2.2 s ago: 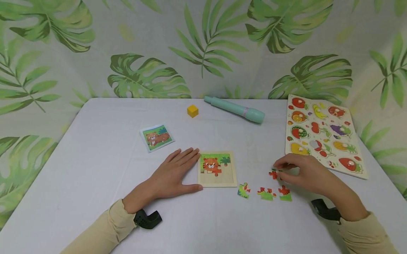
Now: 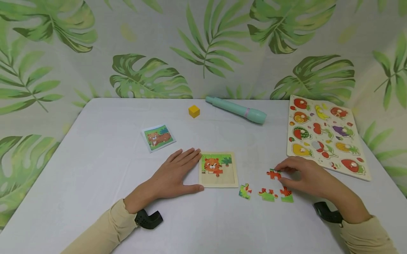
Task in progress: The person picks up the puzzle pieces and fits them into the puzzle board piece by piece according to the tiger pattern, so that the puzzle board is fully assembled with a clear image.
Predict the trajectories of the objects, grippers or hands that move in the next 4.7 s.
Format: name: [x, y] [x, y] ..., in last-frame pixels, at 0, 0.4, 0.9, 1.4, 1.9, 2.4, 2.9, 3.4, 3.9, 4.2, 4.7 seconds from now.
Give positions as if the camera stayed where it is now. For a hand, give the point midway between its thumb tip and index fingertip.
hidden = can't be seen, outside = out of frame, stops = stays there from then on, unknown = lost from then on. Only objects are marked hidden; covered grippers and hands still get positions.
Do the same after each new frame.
orange tiger-body puzzle piece: [274, 174] [275, 175] [274, 171] [269, 164] [262, 159] [255, 157] [250, 157] [245, 154] [243, 157] [238, 160] [231, 165]
right hand: [279, 176] [280, 176] [279, 172] [276, 165] [268, 160] [261, 159] [255, 159] [252, 156] [249, 159] [245, 162] [238, 167]

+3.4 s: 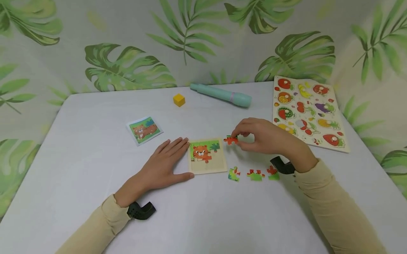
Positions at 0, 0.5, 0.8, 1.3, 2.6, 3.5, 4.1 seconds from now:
orange tiger-body puzzle piece: [231, 140] [229, 143] [224, 147] [218, 152] [214, 155] stops
right hand: [238, 142] [235, 145] [231, 148] [225, 153] [220, 157] stops

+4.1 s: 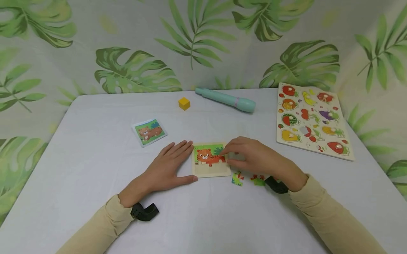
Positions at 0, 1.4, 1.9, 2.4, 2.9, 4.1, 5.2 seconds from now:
green leafy corner puzzle piece: [238, 179] [238, 179] [238, 178] [238, 179] [238, 178] [237, 175] [230, 163]
right hand: [227, 160] [238, 171] [238, 178] [238, 181] [238, 181] [238, 177] [232, 165]

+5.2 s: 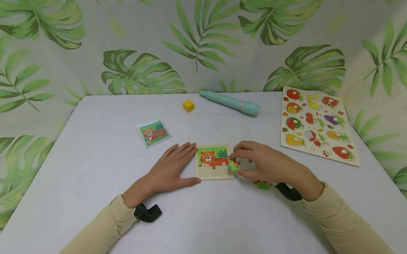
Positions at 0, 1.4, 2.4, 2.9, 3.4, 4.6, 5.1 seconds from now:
green leafy corner puzzle piece: [234, 166] [218, 163] [205, 169] stops
right hand: [236, 167] [220, 163] [210, 171] [209, 174] [209, 174] [210, 173] [213, 170]

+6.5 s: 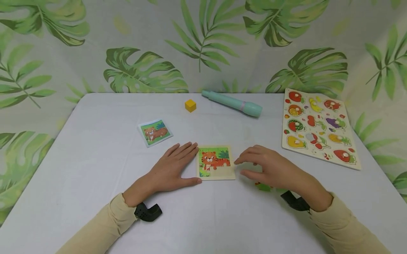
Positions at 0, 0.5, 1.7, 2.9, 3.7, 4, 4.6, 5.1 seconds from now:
green edge puzzle piece with orange tabs: [264, 186] [264, 186] [264, 186] [263, 183] [260, 180] [259, 177] [257, 170] [251, 165]
right hand: [241, 170] [251, 173] [263, 181] [265, 181] [263, 180] [263, 177] [261, 172] [255, 166]

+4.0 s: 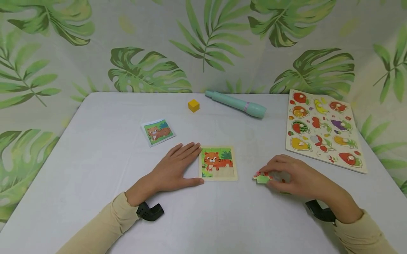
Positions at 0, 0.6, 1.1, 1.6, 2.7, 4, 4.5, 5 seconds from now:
green edge puzzle piece with orange tabs: [262, 179] [260, 172] [254, 167] [246, 163] [226, 165] [218, 173] stops
right hand: [266, 179] [264, 173] [258, 168] [250, 164] [230, 166] [223, 175] stops

